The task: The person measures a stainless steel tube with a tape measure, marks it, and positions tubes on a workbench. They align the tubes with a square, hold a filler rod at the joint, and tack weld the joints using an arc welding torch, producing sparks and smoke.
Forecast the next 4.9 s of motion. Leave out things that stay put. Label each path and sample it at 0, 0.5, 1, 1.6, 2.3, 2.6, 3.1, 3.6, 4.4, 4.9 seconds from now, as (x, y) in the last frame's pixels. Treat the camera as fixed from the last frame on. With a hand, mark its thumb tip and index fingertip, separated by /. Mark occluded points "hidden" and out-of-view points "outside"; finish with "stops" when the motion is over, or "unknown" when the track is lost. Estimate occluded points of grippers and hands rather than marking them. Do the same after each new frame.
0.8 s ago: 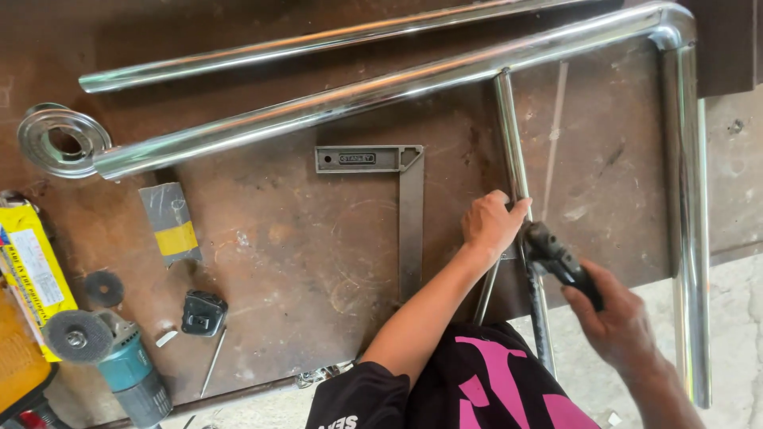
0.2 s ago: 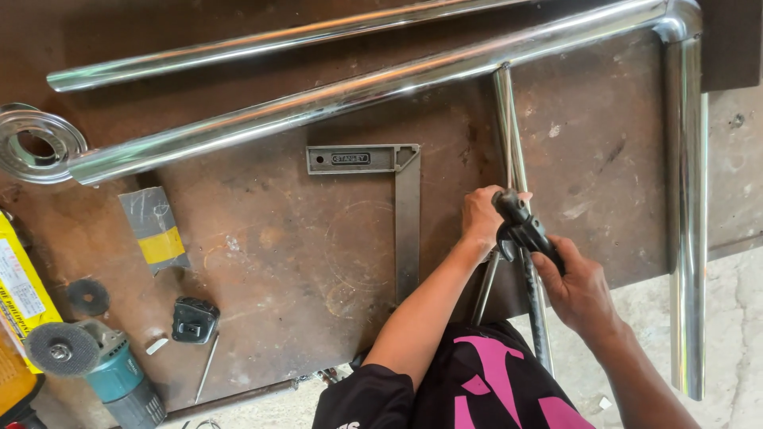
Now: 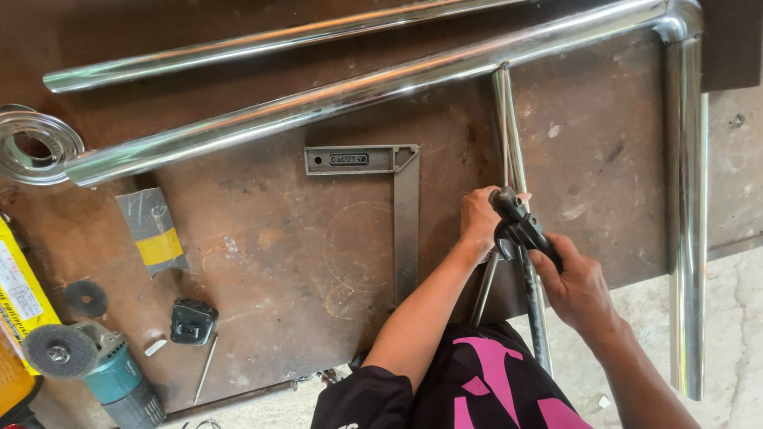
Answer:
black electrode holder with welding rod: (525, 229) (521, 226) (522, 225) (518, 225) (514, 221) (516, 221) (531, 220) (568, 213) (583, 217) (572, 225)
steel chipping hammer: (488, 279) (488, 279) (488, 279) (488, 279) (488, 279) (488, 279) (488, 279) (488, 279) (488, 279) (468, 273)
left hand: (524, 201)/(510, 209) (531, 200)/(512, 210) (533, 200)/(514, 211) (531, 200)/(511, 211) (526, 196)/(507, 206) (520, 196)/(507, 198) (492, 195)/(501, 194) (507, 176)/(483, 181) (450, 209)/(426, 222) (470, 249)/(439, 244)
right hand: (528, 256)/(533, 244) (526, 253)/(530, 243) (525, 251)/(530, 241) (524, 251)/(528, 242) (520, 246)/(526, 237) (520, 248)/(526, 237) (537, 242)/(539, 233) (565, 238)/(581, 228) (568, 234)/(588, 229) (498, 305)/(516, 295)

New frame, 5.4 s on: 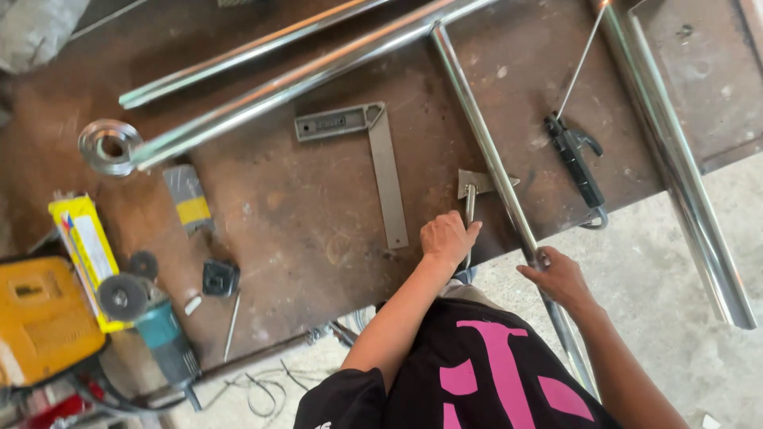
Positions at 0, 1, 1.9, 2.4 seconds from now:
steel chipping hammer: (470, 207) (469, 220) (457, 232) (455, 235)
left hand: (479, 226)/(455, 229) (471, 228)/(457, 230) (454, 248)/(441, 248) (451, 249)/(440, 252)
right hand: (518, 270)/(534, 262) (520, 254)/(527, 253) (522, 248)/(534, 248) (526, 246)/(529, 246)

